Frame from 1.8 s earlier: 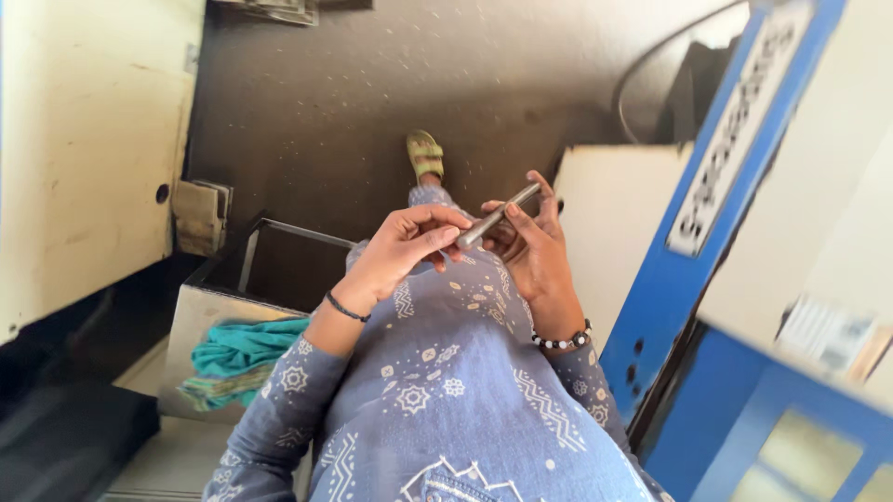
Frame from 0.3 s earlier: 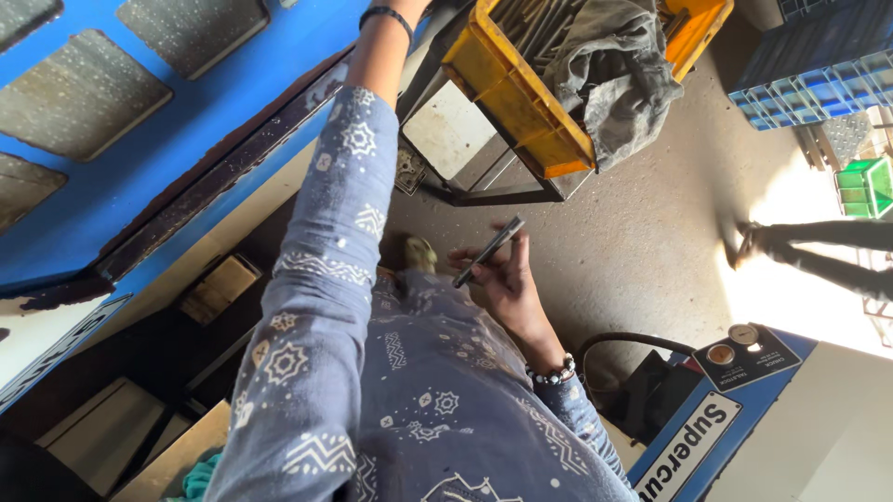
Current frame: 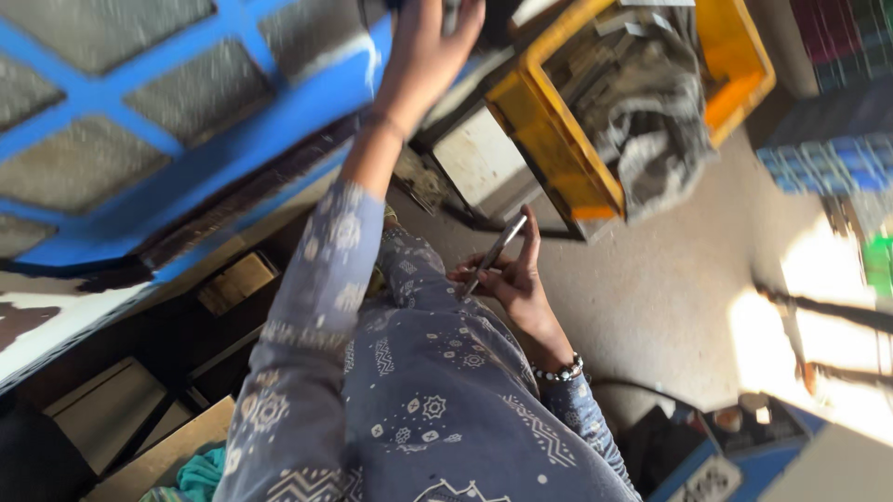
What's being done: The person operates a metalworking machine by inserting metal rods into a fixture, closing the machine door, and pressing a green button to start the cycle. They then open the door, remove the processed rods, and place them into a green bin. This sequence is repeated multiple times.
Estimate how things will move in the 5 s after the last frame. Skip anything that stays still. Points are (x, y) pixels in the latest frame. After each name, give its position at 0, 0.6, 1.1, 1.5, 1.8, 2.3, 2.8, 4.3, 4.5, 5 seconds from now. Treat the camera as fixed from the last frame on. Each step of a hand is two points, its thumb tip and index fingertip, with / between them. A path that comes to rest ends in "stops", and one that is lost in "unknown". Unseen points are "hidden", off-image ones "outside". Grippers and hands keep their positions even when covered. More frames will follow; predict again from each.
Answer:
steel rod: (495, 252) (331, 128) (173, 9) outside outside outside outside hidden hidden hidden
steel rod: hidden hidden outside outside outside outside (204, 7) (677, 186) (672, 202) (651, 202)
blue sliding machine door with windows: (174, 112) outside outside outside outside outside outside hidden (86, 100) (261, 111)
left hand: (478, 8)/outside (218, 159)/(206, 162) (58, 216)/(51, 228) (60, 221)/(45, 233) (60, 230)/(42, 244) (51, 235)/(45, 248) (52, 236)/(45, 249) unknown
right hand: (483, 274)/(528, 211) (324, 43)/(327, 41) outside outside outside outside outside (678, 185)/(659, 202) (680, 199)/(652, 211) (663, 188)/(639, 215)

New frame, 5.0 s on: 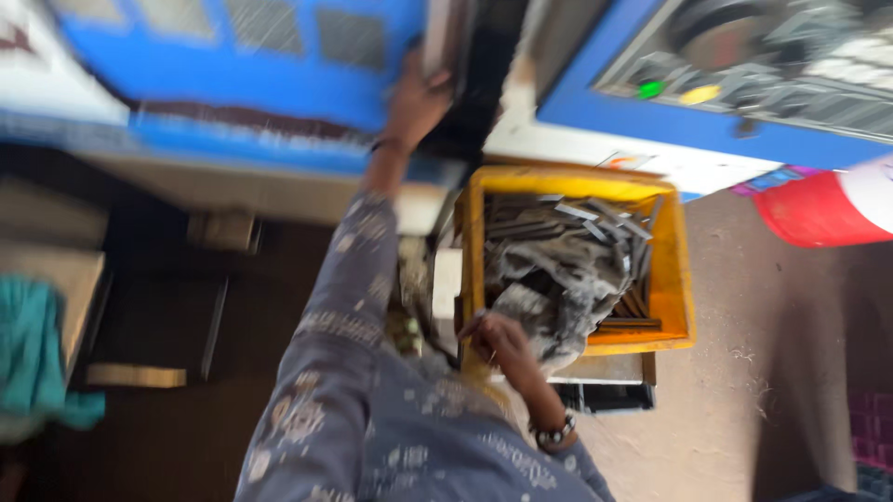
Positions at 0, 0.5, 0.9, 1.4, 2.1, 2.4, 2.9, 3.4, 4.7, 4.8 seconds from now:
steel rod: (474, 328) (447, 302) (291, 370) (56, 432) outside outside outside outside outside outside
blue sliding machine door with windows: (258, 56) (323, 103) (323, 103) (323, 103) (323, 103) (323, 103) hidden hidden hidden hidden
left hand: (442, 82)/(421, 41) (378, 192)/(377, 168) outside outside outside outside outside outside outside outside
right hand: (486, 318)/(463, 336) (455, 292)/(438, 312) (279, 379)/(286, 371) (314, 350)/(333, 346) outside outside outside outside outside outside

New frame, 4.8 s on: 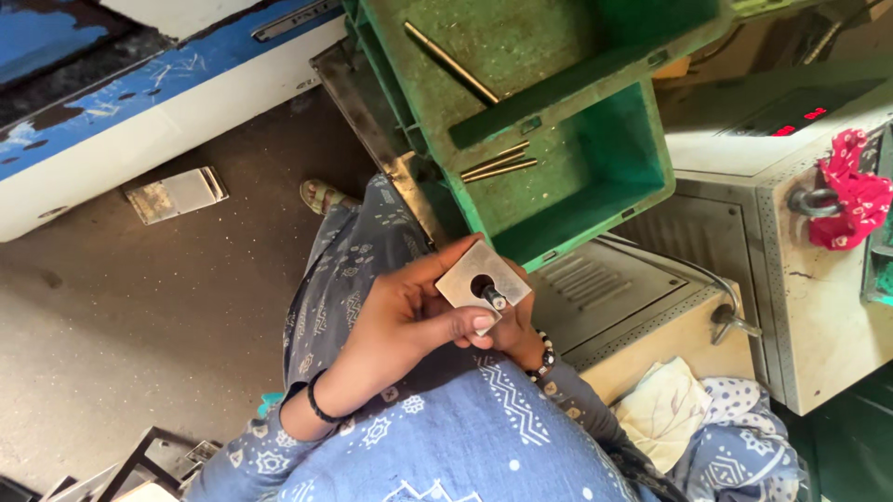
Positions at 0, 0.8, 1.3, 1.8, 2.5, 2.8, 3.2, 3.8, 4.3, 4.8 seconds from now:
steel rod: (495, 298) (454, 298) (542, 191) (521, 325) (494, 326) (529, 334) (477, 305) (489, 318) (472, 306) (624, 50)
square slotted metal gauge: (481, 283) (438, 277) (313, 219) (479, 292) (469, 303) (455, 274) (457, 285) (450, 287) (457, 291) (281, 194)
left hand: (481, 318)/(478, 240) (429, 301)/(423, 243) (315, 231)/(315, 212) (468, 318)/(467, 273) (469, 331)/(477, 283) (438, 282)/(458, 252) (445, 300)/(459, 231) (437, 300)/(448, 229) (447, 306)/(461, 240) (272, 202)/(272, 159)
right hand: (500, 300)/(476, 259) (476, 305)/(483, 276) (590, 161)/(550, 171) (523, 320)/(502, 287) (502, 329)/(482, 307) (529, 337)/(501, 331) (484, 319)/(470, 292) (489, 325)/(484, 297) (476, 307)/(460, 290) (617, 49)/(605, 25)

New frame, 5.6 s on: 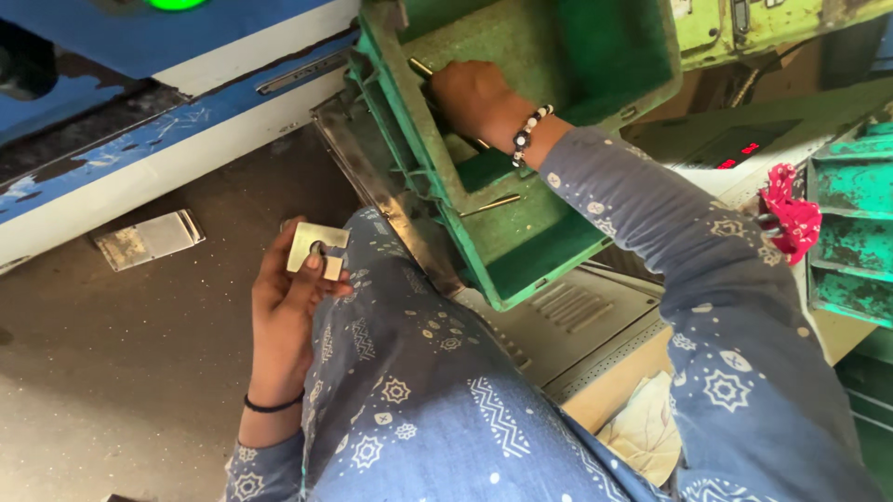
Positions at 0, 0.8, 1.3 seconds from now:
square slotted metal gauge: (318, 251) (361, 246) (421, 259)
steel rod: (449, 106) (521, 89) (451, 270)
left hand: (313, 257)/(305, 221) (349, 258)/(363, 231) (407, 271)/(429, 245)
right hand: (441, 111)/(444, 105) (509, 126)/(503, 124) (456, 281)/(455, 269)

